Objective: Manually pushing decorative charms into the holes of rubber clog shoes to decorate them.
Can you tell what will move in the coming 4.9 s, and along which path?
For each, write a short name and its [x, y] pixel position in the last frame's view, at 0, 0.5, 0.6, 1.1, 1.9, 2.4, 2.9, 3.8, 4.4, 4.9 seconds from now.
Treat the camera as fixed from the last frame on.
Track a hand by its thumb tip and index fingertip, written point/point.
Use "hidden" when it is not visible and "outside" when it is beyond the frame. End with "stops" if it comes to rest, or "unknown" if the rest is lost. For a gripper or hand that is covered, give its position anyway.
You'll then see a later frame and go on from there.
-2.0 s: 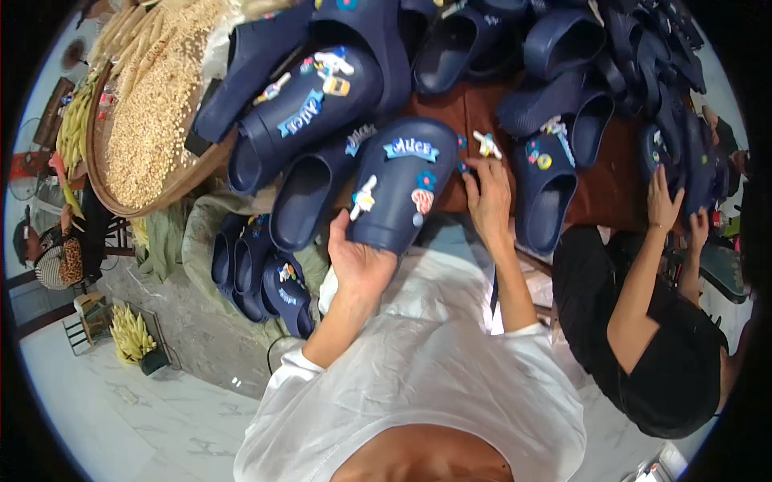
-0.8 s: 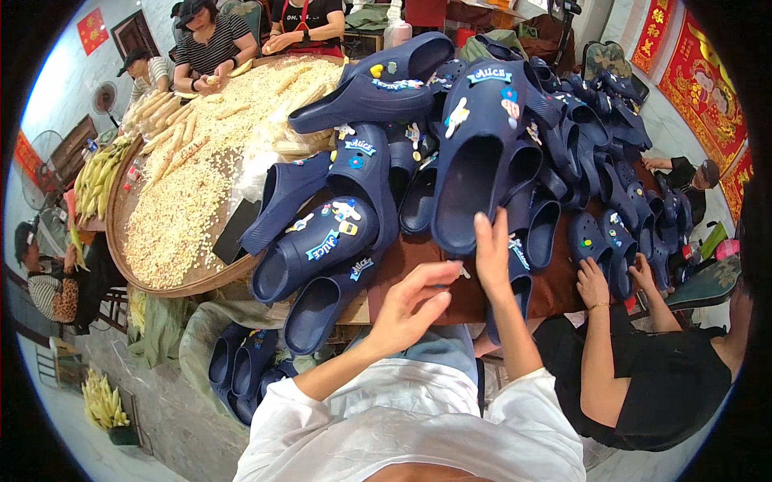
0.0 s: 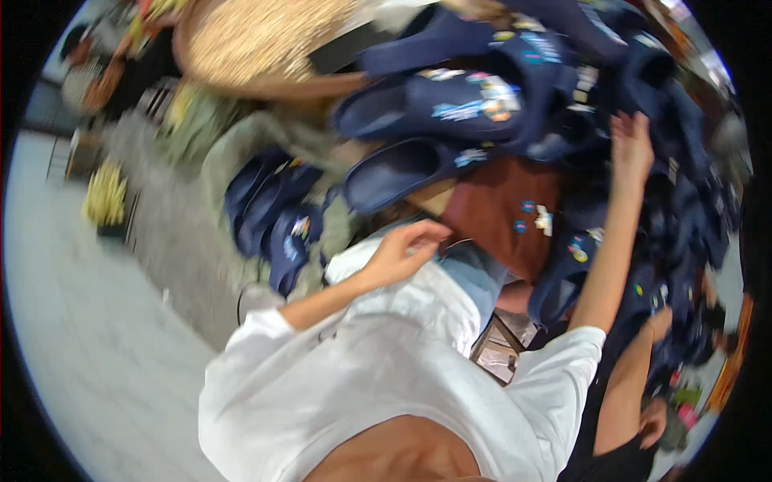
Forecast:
navy clog with open holes: [250, 181] [250, 181] [250, 181] [251, 182] [259, 168] [241, 163] [198, 157] [474, 219] [462, 220] [459, 223]
blue flower charm: [520, 227] [520, 227] [520, 227] [520, 227] [520, 227] [520, 227] hidden hidden [531, 201] [519, 197]
left hand: [434, 247]/[444, 235] [349, 247]/[355, 241] [323, 244]/[325, 238] [250, 237]/[251, 234] [257, 168]/[257, 167] [230, 171]/[233, 165] [169, 167]/[159, 179] [462, 265]/[468, 267] [478, 229]/[484, 222] [481, 209]/[486, 201]
right hand: [638, 115]/[628, 112] [632, 130]/[625, 128] [628, 134]/[623, 132] [480, 230]/[477, 225] [431, 250]/[427, 244] [445, 249]/[441, 243] [510, 238]/[518, 228] [528, 209]/[536, 199] [537, 204]/[542, 201] [525, 200]/[527, 193]

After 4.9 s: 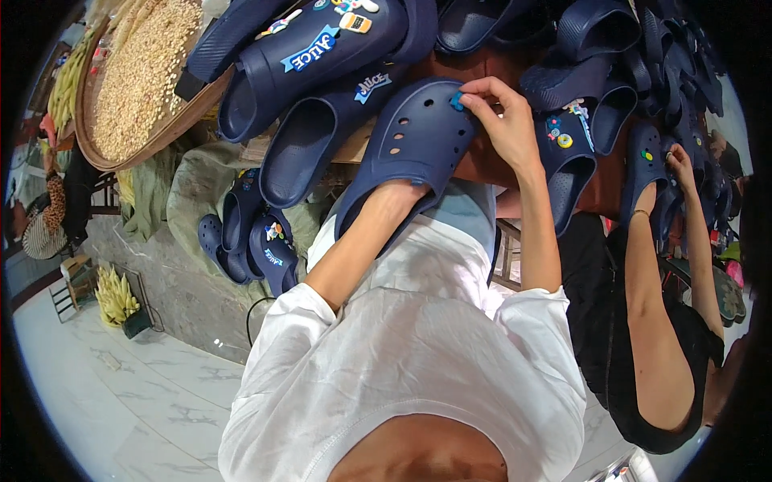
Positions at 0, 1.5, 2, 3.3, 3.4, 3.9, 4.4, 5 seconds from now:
navy clog with open holes: [407, 159] [387, 177] [385, 177] [389, 171] [391, 171] [394, 170] stops
white long-eared bunny charm: hidden [452, 134] [448, 141] [434, 118] [431, 118] [424, 111] [426, 112] [432, 115]
blue flower charm: [476, 92] [476, 92] [476, 92] [476, 92] [476, 92] [469, 105] [462, 119] [443, 149]
blue flower charm: [457, 101] [494, 137] stops
left hand: [419, 135]/[423, 123] [431, 161]/[432, 140] [431, 162]/[432, 140] [386, 136]/[414, 122] [388, 133]/[415, 118] [385, 132]/[411, 118] [387, 138]/[412, 123] [381, 149]/[408, 138]
right hand: [466, 101]/[466, 92] [454, 139]/[458, 105] [451, 149]/[450, 107] [439, 129]/[437, 101] [455, 114]/[453, 92] [480, 92]/[478, 78] [471, 118]/[467, 113] [448, 145]/[453, 142]

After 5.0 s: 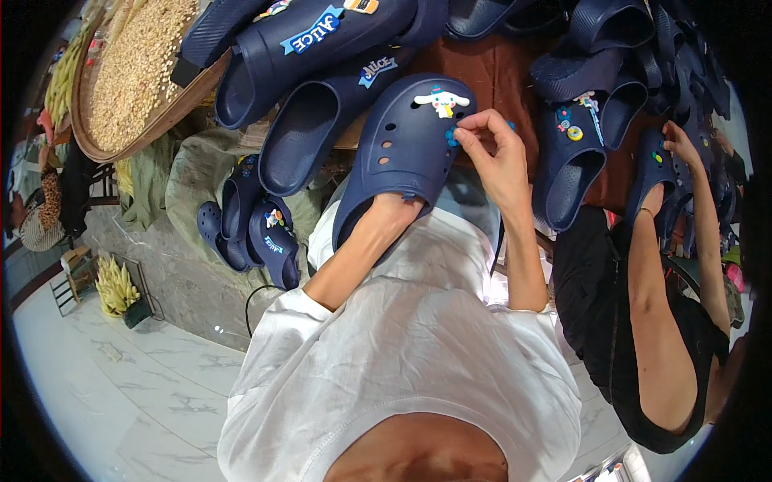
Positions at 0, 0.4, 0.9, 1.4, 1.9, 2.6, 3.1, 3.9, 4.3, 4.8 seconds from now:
navy clog with open holes: [404, 159] [408, 157] [410, 156] [410, 155] [412, 154] [410, 151] [418, 149] [472, 84] [461, 103] [467, 104]
white long-eared bunny charm: [442, 101] [441, 96] [440, 90] [441, 89] [441, 92] [442, 88] [462, 94] [518, 18] [501, 36] [509, 37]
blue flower charm: [452, 137] [454, 128] [456, 120] [456, 120] [456, 124] [456, 121] [471, 133] [535, 49] [520, 63] [525, 67]
blue flower charm: [511, 125] [503, 128] [493, 130] [485, 133] [455, 160] [447, 156] [457, 168] [534, 76] hidden hidden
left hand: [388, 135]/[416, 125] [399, 138]/[417, 130] [420, 181]/[428, 162] [426, 161]/[430, 149] [430, 168]/[436, 155] [452, 170]/[442, 152] [452, 171]/[446, 163] [535, 109]/[515, 102] [296, 205]/[305, 188] [247, 210]/[231, 205]
right hand: [458, 133]/[463, 130] [459, 126]/[472, 110] [480, 120]/[490, 103] [495, 138]/[497, 122] [462, 170]/[458, 158] [451, 157]/[457, 155] [455, 178]/[465, 162] [490, 147]/[505, 122] [481, 142]/[494, 119] [474, 133]/[499, 117]

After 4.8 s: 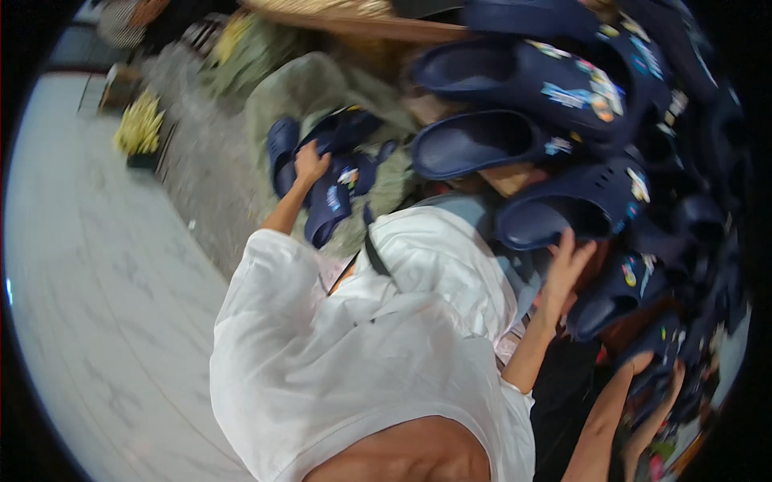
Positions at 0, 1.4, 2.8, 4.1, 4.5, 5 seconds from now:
navy clog with open holes: [574, 205] [657, 127] [625, 90] stops
navy clog with yellow heart and flower charms: [340, 130] [286, 72] [533, 199] [539, 203] [531, 209] [528, 208]
white long-eared bunny charm: [638, 184] [680, 46] outside hidden hidden hidden
blue flower charm: [632, 210] [692, 82] outside hidden hidden hidden
blue flower charm: hidden [692, 111] [627, 19] hidden hidden hidden
left hand: [326, 153]/[313, 139] [229, 87]/[257, 66] [553, 220]/[551, 234] [545, 196]/[559, 197] [549, 223]/[554, 220] [545, 221]/[549, 220]
right hand: [569, 229]/[587, 229] [657, 158]/[665, 138] [555, 233]/[568, 236] [600, 227]/[598, 227] [561, 221]/[568, 238] [572, 218]/[574, 234]

